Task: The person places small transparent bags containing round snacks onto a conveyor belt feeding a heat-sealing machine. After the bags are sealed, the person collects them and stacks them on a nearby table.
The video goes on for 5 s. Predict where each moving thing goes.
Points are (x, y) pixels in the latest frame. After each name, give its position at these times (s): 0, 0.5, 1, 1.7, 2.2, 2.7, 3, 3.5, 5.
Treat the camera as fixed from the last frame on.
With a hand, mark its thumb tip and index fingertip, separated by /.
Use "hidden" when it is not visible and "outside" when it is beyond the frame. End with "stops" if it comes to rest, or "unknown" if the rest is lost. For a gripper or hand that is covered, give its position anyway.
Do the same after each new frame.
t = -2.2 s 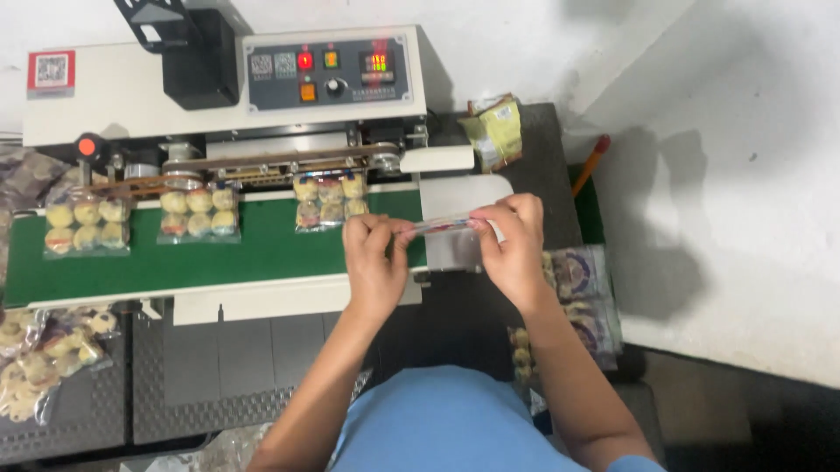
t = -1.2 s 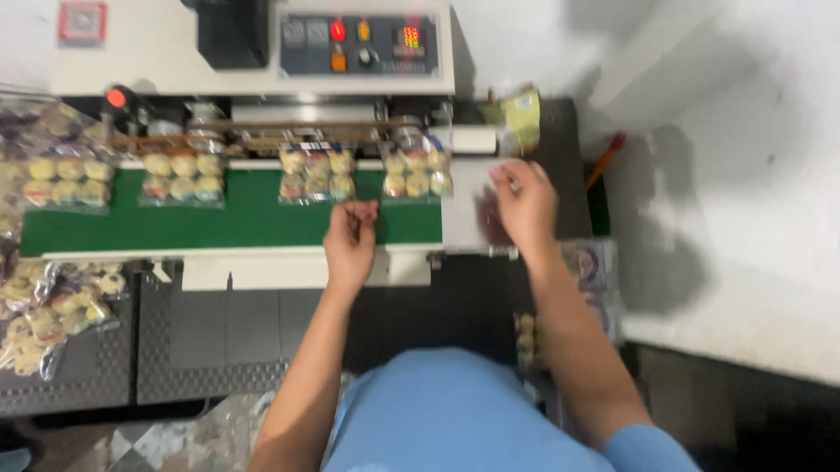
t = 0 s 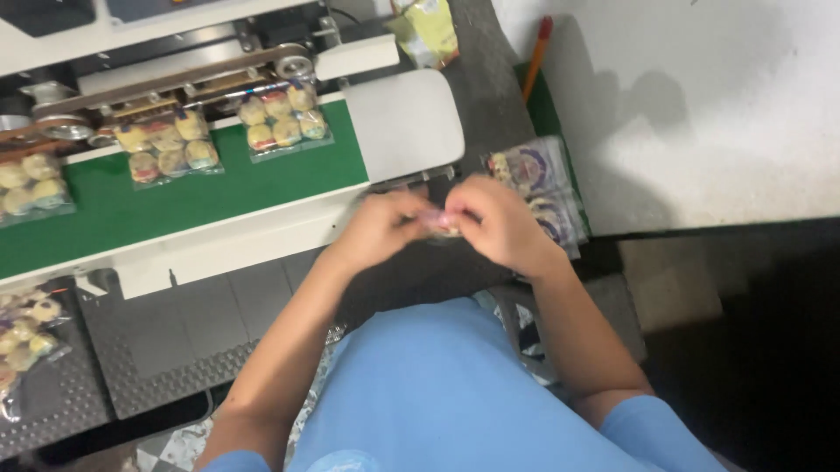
clear bag of round snacks: (440, 223) (380, 182) (329, 118) (326, 53) (283, 99) stops
clear bag of round snacks: (554, 220) (554, 220) (554, 220) (554, 220) (554, 220) (536, 235) (544, 232) (417, 205) (359, 77)
left hand: (436, 229)/(439, 217) (347, 166)/(329, 177) (326, 154)/(322, 137) (314, 104)/(292, 99) (292, 156)/(286, 148) (277, 161)/(263, 154) (305, 186)/(308, 186) (406, 188)/(398, 187) (331, 96)/(313, 107)
right hand: (440, 220)/(445, 213) (417, 146)/(435, 145) (390, 138)/(381, 118) (378, 49)/(382, 50) (409, 74)/(415, 78) (543, 246)/(566, 234) (530, 249)/(532, 247) (443, 186)/(450, 166) (395, 67)/(401, 68)

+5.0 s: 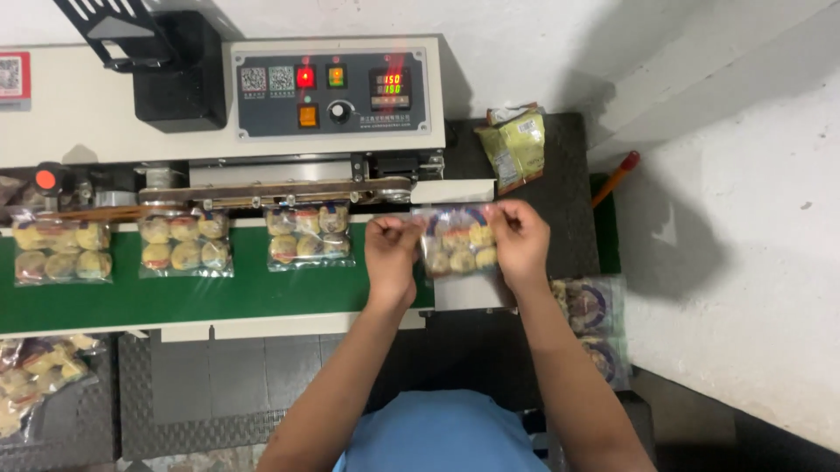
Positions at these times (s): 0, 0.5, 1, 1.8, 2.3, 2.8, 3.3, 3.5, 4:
clear bag of round snacks: (458, 241) (418, 238) (306, 271) stops
clear bag of round snacks: (600, 361) (600, 361) (587, 364) (575, 382) outside (425, 418) (431, 316) (443, 281) (410, 240)
left hand: (416, 220)/(396, 224) (374, 270)/(370, 263) (353, 269)/(355, 266) (316, 282)/(320, 284) (491, 390)/(497, 387) (396, 306)/(379, 308) (409, 282)/(409, 278) (419, 242)/(405, 241) (366, 251)/(361, 250)
right hand: (486, 208)/(491, 210) (459, 189)/(469, 193) (602, 360)/(623, 351) (621, 375)/(624, 380) (508, 391)/(531, 381) (488, 303)/(509, 309) (474, 276)/(468, 271) (479, 235)/(484, 240) (442, 181)/(449, 186)

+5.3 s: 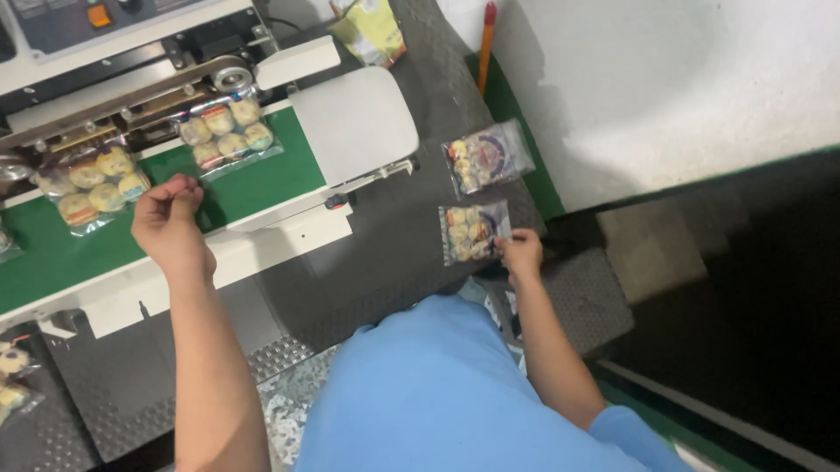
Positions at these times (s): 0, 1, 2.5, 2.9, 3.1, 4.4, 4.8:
clear bag of round snacks: (474, 231) (380, 167) (259, 98) (138, 147) stops
clear bag of round snacks: (486, 157) (486, 157) (486, 157) (486, 157) (487, 153) (308, 169) (238, 108)
left hand: (184, 191)/(179, 188) (348, 150)/(347, 151) (239, 148)/(221, 140) (231, 158)/(215, 149) (214, 156)/(198, 152) (300, 153)/(289, 164) (263, 146)/(269, 131)
right hand: (496, 240)/(511, 234) (407, 121)/(417, 120) (291, 58)/(299, 62) (434, 82)/(435, 85) (487, 160)/(510, 151) (358, 144)/(370, 144) (340, 111)/(338, 98)

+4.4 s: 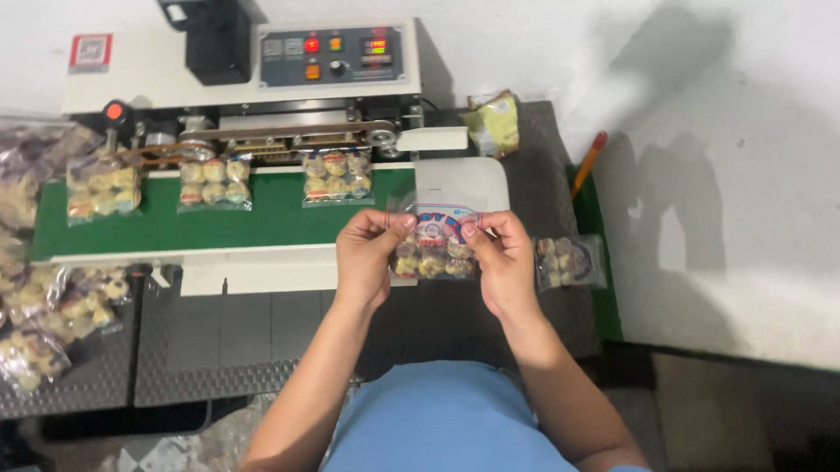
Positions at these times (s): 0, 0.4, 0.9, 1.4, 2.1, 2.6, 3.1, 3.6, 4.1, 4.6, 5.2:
clear bag of round snacks: (436, 243) (429, 213) (424, 201) (411, 169) (315, 178) stops
clear bag of round snacks: (567, 262) (567, 262) (567, 262) (567, 262) (570, 260) (551, 275) (461, 271) (435, 233) (447, 215) (423, 190) (411, 153)
left hand: (414, 216)/(402, 221) (390, 203)/(400, 193) (397, 189)/(393, 188) (372, 178)/(356, 173) (295, 243)/(268, 235) (407, 262)/(402, 246) (439, 250)/(431, 248) (400, 236)/(398, 209) (410, 176)/(392, 180) (366, 177)/(353, 170) (327, 314)/(332, 314)
right hand: (465, 225)/(475, 229) (459, 195)/(462, 186) (452, 189)/(461, 189) (437, 137)/(442, 137) (580, 261)/(600, 268) (564, 274)/(567, 275) (485, 244)/(499, 250) (448, 240)/(448, 213) (465, 170)/(471, 178) (434, 136)/(442, 139) (460, 162)/(460, 166)

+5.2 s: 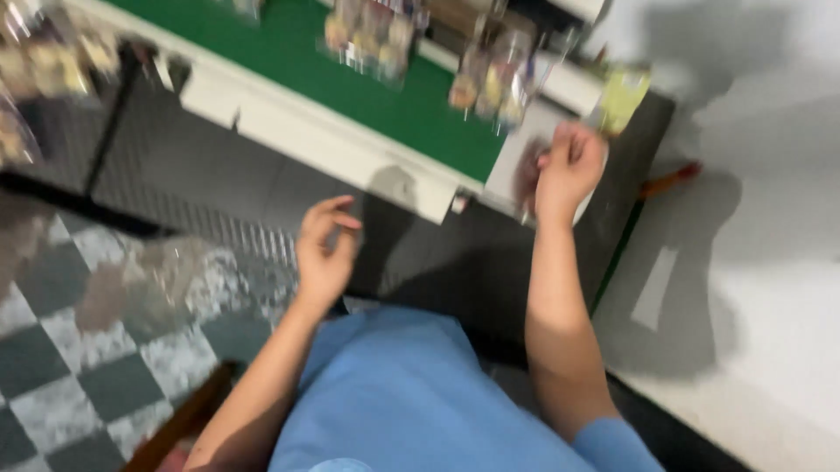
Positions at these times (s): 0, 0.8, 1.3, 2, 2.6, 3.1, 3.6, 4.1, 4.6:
left hand: (349, 224)/(356, 229) (101, 292)/(104, 295) outside outside outside outside outside outside outside
right hand: (566, 131)/(564, 135) (267, 265)/(271, 259) (89, 135)/(114, 126) outside outside outside outside outside outside

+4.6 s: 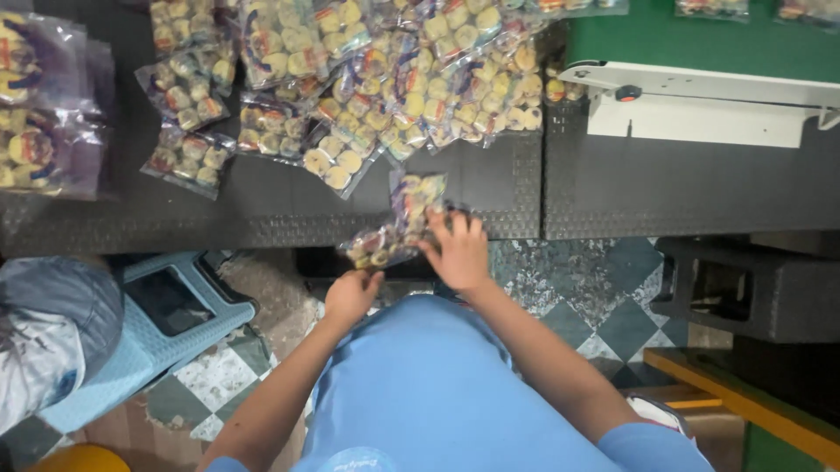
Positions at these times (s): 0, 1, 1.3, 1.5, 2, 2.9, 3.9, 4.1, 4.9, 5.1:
bunch of clear snack bags: hidden (338, 162) (338, 162) (338, 162) (338, 162) (331, 168) (350, 244) (323, 244) hidden hidden
bunch of clear snack bags: hidden hidden hidden hidden hidden (260, 142) (290, 180) (290, 180) (310, 236) (320, 254)
bunch of clear snack bags: hidden hidden hidden hidden (499, 101) (464, 121) (388, 155) (388, 155) (411, 186) (403, 208)
left hand: (383, 277)/(370, 286) (332, 299)/(338, 301) (331, 315)/(337, 308) (324, 329)/(330, 314) (331, 321)/(337, 315) (342, 170)/(292, 117) (351, 306)/(346, 289) (345, 300)/(343, 297) (353, 271)/(330, 234) (351, 297)/(332, 266)
right hand: (420, 243)/(429, 211) (508, 209)/(510, 202) (511, 209)/(513, 201) (554, 154)/(552, 155) (514, 107)/(538, 91) (441, 120)/(476, 95) (379, 283)/(357, 265) (387, 308)/(372, 285) (362, 231)/(381, 193) (356, 266)/(373, 221)

